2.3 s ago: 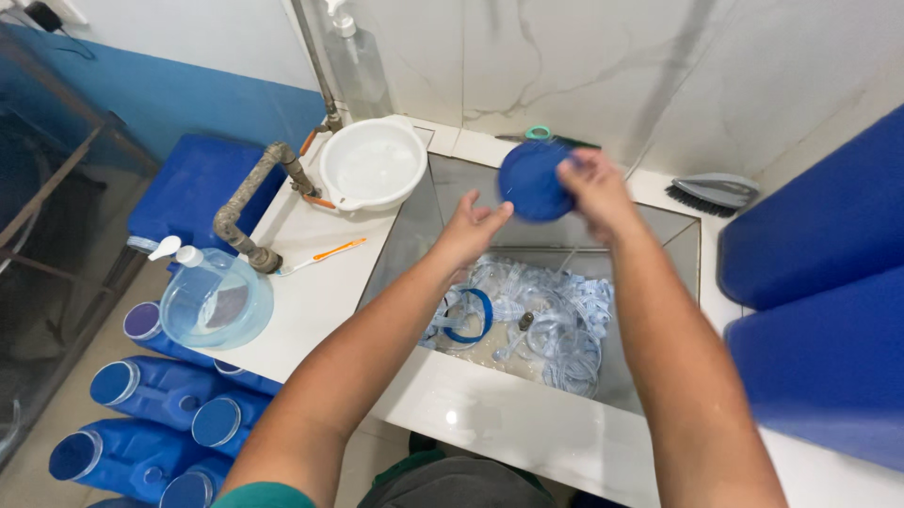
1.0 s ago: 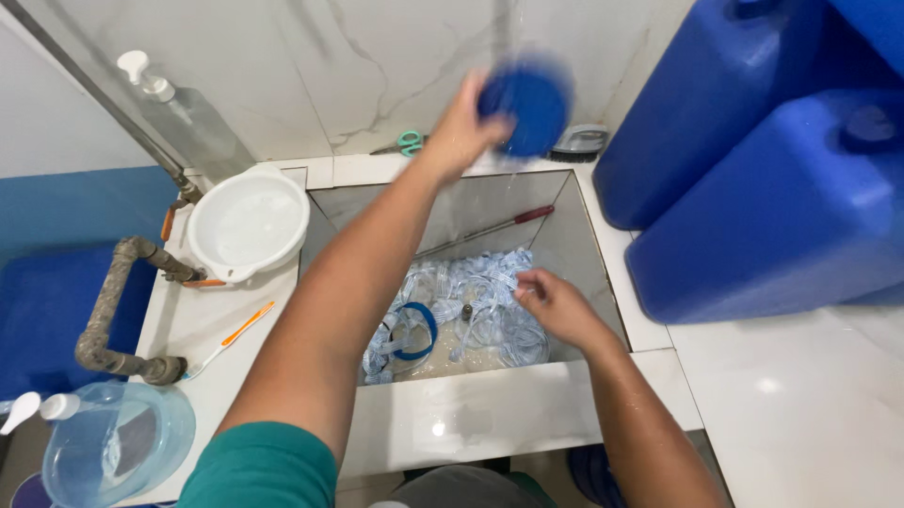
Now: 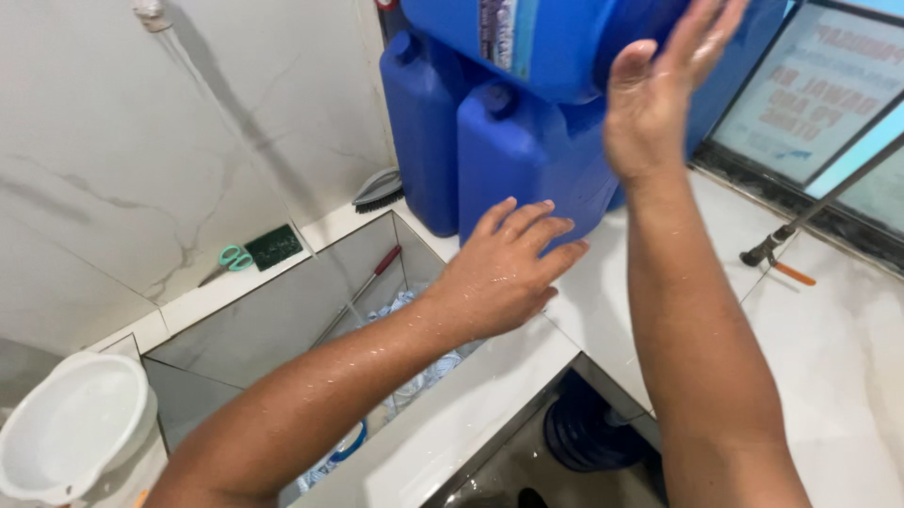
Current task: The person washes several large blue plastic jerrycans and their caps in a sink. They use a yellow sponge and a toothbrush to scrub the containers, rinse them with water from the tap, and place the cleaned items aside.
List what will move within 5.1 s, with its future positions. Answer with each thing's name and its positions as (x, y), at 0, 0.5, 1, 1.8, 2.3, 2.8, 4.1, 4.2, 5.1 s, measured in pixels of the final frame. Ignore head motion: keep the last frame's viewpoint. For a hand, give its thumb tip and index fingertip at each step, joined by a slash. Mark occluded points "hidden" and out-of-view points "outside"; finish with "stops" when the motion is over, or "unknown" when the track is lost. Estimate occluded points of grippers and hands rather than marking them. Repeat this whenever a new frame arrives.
dark blue jerrycan cap: hidden hidden (569, 111) (262, 454) (235, 469) (248, 478) (253, 314) (248, 307) (250, 289)
yellow sponge: hidden (279, 409) (279, 409) (279, 409) (279, 409) (279, 409) (218, 307) (238, 283) (223, 243)
left hand: (554, 287)/(580, 245) (578, 70)/outside (605, 147)/(514, 65) (243, 461)/(238, 454) (252, 479)/(238, 478) (261, 505)/(243, 498) (181, 333)/(246, 279) (163, 339)/(241, 274) (131, 321)/(224, 257)
right hand: (631, 57)/outside (642, 74)/outside unknown

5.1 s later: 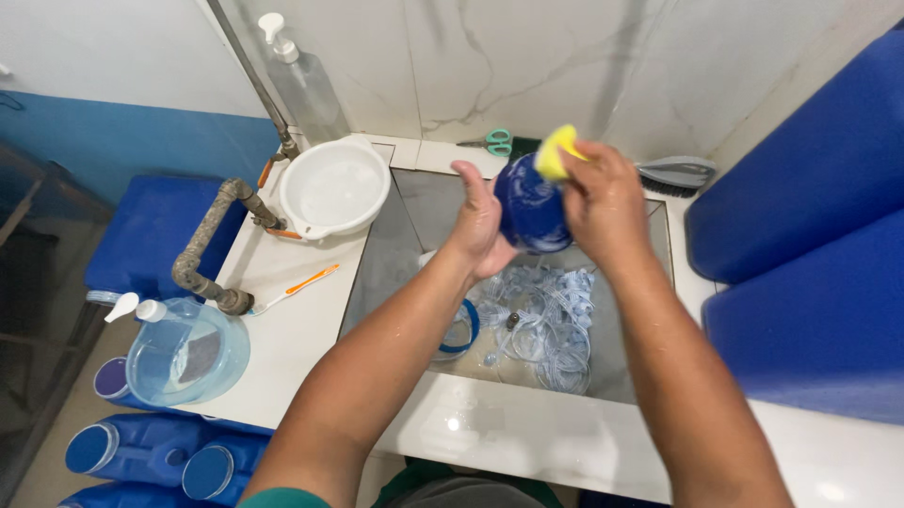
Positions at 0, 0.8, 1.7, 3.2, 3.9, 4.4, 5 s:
dark blue jerrycan cap: (534, 205) (533, 204) (513, 187) (479, 242) (579, 181) (596, 159) (593, 156)
yellow sponge: (558, 151) (531, 142) (531, 134) (337, 203) stops
left hand: (440, 160)/(532, 158) (454, 131)/(561, 150) (412, 165)/(517, 139) (453, 206)/(469, 212) (557, 157)/(554, 167) (601, 179)/(591, 147) (571, 158)/(549, 150)
right hand: (556, 202)/(543, 174) (548, 194)/(524, 167) (543, 198)/(530, 176) (561, 159)/(560, 153) (578, 140)/(576, 139) (618, 147)/(608, 163) (637, 150)/(611, 159)

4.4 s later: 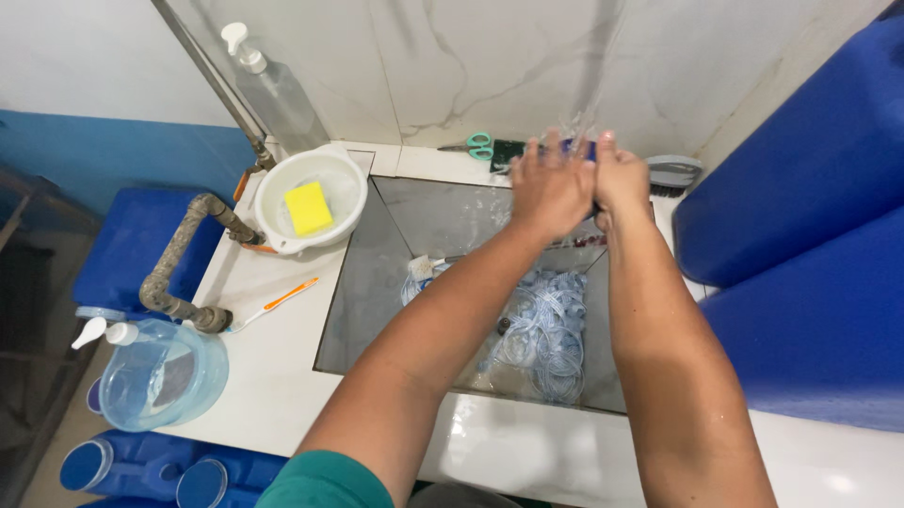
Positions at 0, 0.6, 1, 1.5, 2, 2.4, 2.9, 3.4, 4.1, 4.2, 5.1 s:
dark blue jerrycan cap: (576, 150) (574, 146) (594, 114) (578, 103) (550, 107) (507, 190) outside outside hidden hidden hidden
left hand: (581, 171)/(570, 138) (552, 149)/(529, 142) (451, 259)/(437, 277) (440, 304)/(428, 250) (469, 185)/(452, 136) (497, 216)/(502, 180) (875, 424)/outside outside (489, 473)/(493, 431) outside/(403, 471) outside
right hand: (599, 137)/(589, 153) (618, 139)/(594, 149) (575, 158)/(562, 122) (569, 157)/(556, 123) (591, 105)/(583, 87) (559, 297)/(584, 273) outside outside (486, 381)/(483, 365) (458, 395)/(455, 382) outside

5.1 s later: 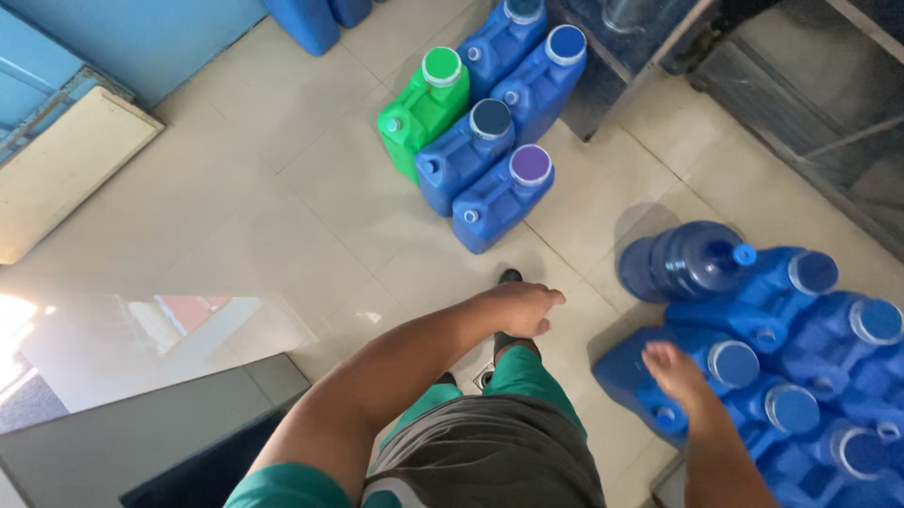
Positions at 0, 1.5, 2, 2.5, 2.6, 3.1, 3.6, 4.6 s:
blue jerrycan with yellow lettering: (458, 161) (501, 205) (659, 393) hidden hidden outside outside outside
blue cap with white rim seal: (490, 119) (554, 175) outside hidden hidden outside outside outside
left hand: (545, 327)/(562, 299) (390, 183)/(401, 169) (601, 215)/(626, 184) outside unknown
right hand: (636, 350)/(642, 343) (498, 197)/(514, 201) outside unknown

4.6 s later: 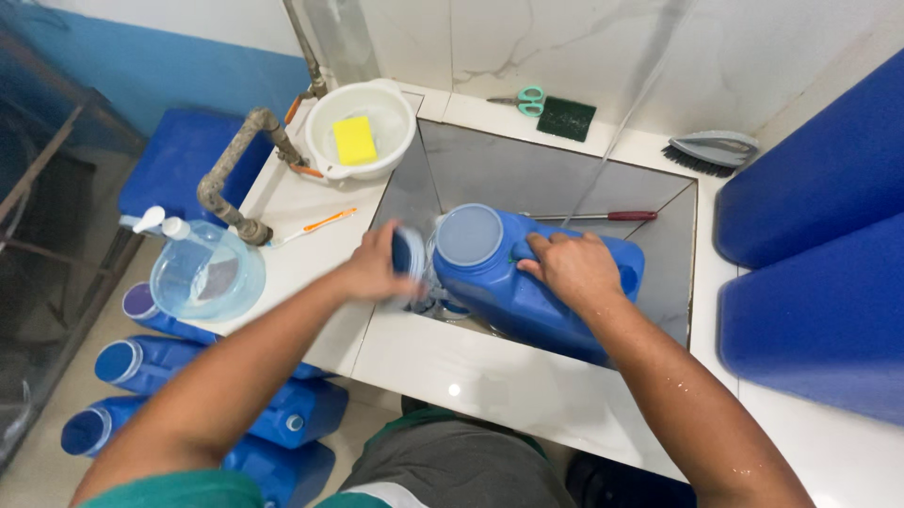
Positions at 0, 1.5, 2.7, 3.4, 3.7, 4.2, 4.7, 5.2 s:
yellow sponge: (355, 140) (355, 140) (355, 140) (353, 126) (353, 112) (596, 96) (590, 171) (593, 168)
blue jerrycan with yellow lettering: (534, 286) (507, 228) (529, 240) (529, 212) (527, 211) (532, 204) (551, 231) (557, 229)
blue cap with white rim seal: (407, 260) (343, 301) stops
left hand: (423, 286)/(397, 219) (525, 199)/(519, 176) (536, 218)/(528, 175) (518, 242)/(502, 196) (509, 231)/(498, 194) (542, 203)/(534, 179) (566, 228)/(562, 210) (563, 237)/(560, 219)
right hand: (519, 264)/(535, 240) (589, 121)/(590, 120) (611, 120)/(606, 114) (356, 141)/(380, 112) (369, 139)/(378, 97) (607, 106)/(621, 84) (594, 181)/(584, 180) (587, 185)/(591, 183)

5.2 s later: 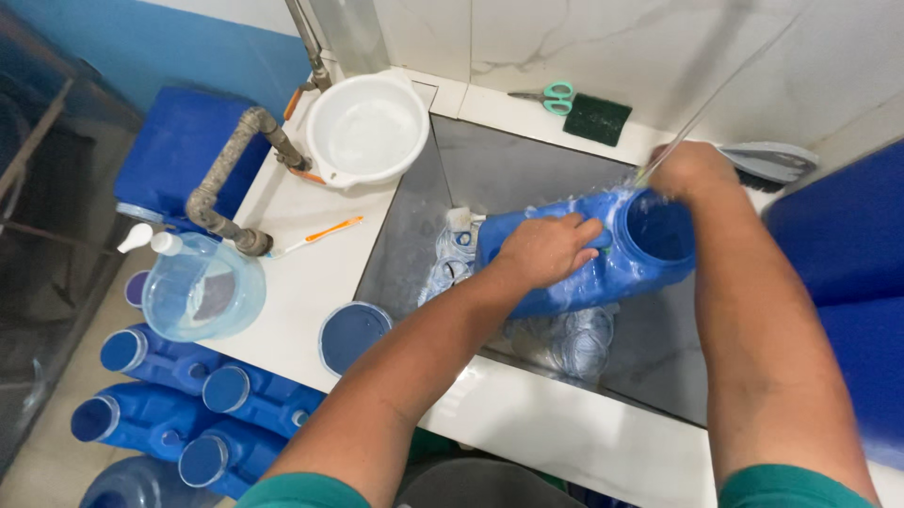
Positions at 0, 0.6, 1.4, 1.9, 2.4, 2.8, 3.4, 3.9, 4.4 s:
yellow sponge: (627, 180) (632, 175) (629, 205) (587, 199) (602, 192) (643, 208) (641, 133) hidden hidden
blue jerrycan with yellow lettering: (586, 254) (542, 244) (549, 258) (531, 269) (512, 262) (524, 268) (580, 254) (560, 252) (564, 270)
left hand: (593, 264)/(590, 243) (552, 231)/(532, 182) (563, 188)/(520, 151) (472, 196)/(438, 173) (410, 203)/(391, 181) (472, 207)/(447, 170) (610, 274)/(604, 254) (568, 255)/(555, 225) (561, 291)/(570, 249)
right hand: (618, 196)/(623, 192) (617, 207)/(629, 190) (609, 222)/(621, 194) (583, 207)/(576, 177) (594, 221)/(592, 197) (631, 213)/(646, 185) (642, 104)/(653, 107) (585, 199)/(579, 180) (610, 222)/(617, 225)

